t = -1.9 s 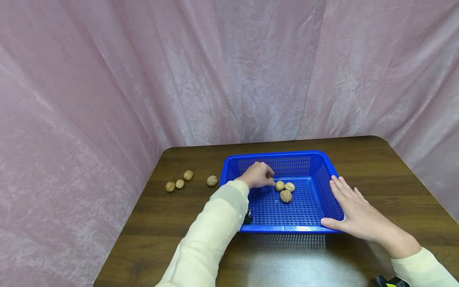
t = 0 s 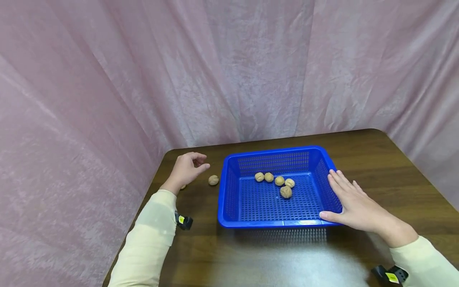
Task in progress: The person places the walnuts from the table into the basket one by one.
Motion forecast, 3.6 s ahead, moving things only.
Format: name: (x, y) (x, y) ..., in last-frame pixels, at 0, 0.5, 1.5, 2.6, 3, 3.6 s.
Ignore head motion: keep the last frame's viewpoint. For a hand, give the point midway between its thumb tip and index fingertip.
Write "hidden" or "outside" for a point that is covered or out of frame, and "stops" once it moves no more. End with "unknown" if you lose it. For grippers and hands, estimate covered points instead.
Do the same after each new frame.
pale brown walnut: (213, 180) (213, 180) (213, 181) (210, 172) (229, 172) (258, 169)
left hand: (207, 162) (207, 170) (212, 180) (211, 173) (230, 172) (259, 169)

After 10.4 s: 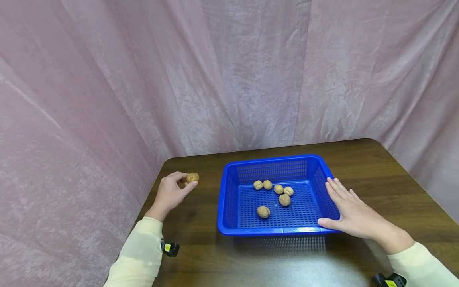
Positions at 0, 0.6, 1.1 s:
darker brown walnut: (192, 179) (225, 177) (254, 173)
left hand: (193, 180) (225, 179) (253, 175)

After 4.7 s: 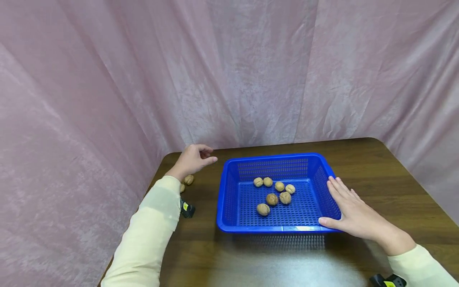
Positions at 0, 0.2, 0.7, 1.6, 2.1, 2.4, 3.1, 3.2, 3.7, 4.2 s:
small light walnut: (182, 188) (182, 188) (182, 188) (180, 188) (178, 189) (179, 190) (191, 182) (195, 179) (221, 171) (249, 157)
left hand: (214, 156) (198, 159) (177, 176) (181, 185) (178, 188) (180, 187) (193, 180) (196, 178) (222, 171) (251, 157)

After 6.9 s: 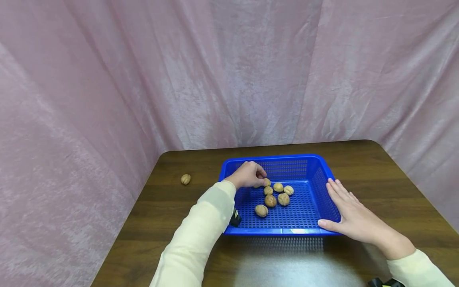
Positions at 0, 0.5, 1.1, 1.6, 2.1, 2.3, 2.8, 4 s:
left hand: (264, 180) (256, 173) (225, 160) (195, 159) (181, 172) (181, 176) (185, 177) (188, 181)

